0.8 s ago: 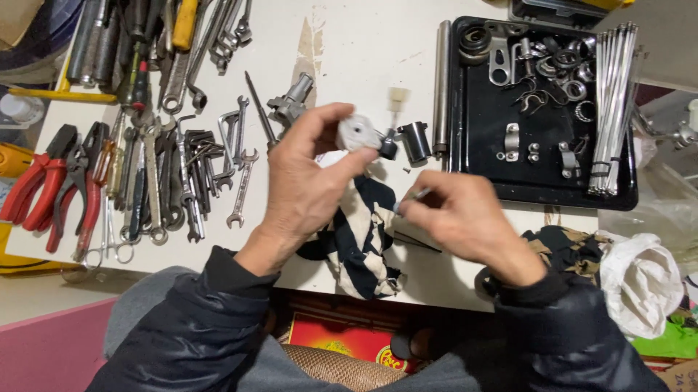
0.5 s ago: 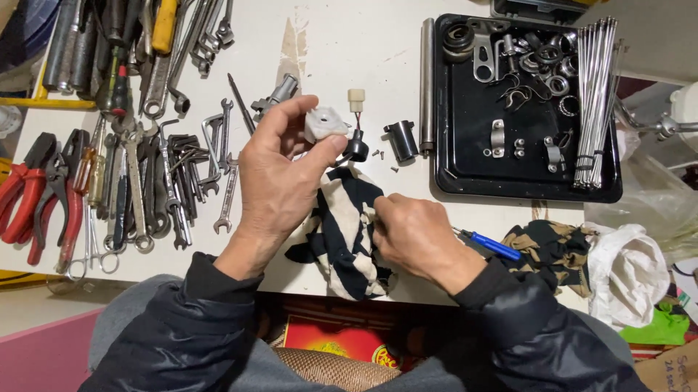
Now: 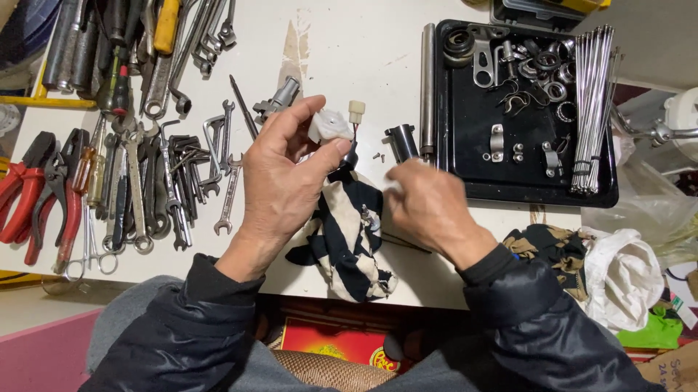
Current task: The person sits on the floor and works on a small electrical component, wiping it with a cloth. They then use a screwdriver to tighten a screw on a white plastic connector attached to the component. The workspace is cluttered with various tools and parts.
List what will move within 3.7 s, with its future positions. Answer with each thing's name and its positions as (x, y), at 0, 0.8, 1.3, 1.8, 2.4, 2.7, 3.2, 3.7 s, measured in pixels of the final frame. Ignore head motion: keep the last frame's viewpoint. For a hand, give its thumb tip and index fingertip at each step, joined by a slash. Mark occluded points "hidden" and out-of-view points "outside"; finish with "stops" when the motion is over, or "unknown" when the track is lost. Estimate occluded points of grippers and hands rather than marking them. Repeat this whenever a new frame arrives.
white plastic connector with wire harness: (330, 127) (329, 135) (332, 139) (332, 136) (330, 120) (338, 127) (354, 156) (366, 168)
small metal lock cylinder: (371, 221) (371, 221) (371, 221) (371, 221) (370, 223) (363, 220) (397, 185) (410, 187)
left hand: (343, 142)/(321, 99) (341, 156)/(326, 111) (346, 159)/(331, 114) (341, 158)/(334, 111) (333, 139)/(327, 92) (331, 148)/(331, 95) (340, 155)/(364, 124) (351, 160)/(379, 147)
right hand: (390, 186)/(386, 182) (395, 157)/(424, 153) (400, 160)/(421, 153) (408, 159)/(431, 150) (380, 224)/(382, 214) (367, 228)/(368, 218) (400, 201)/(394, 193) (395, 201)/(407, 184)

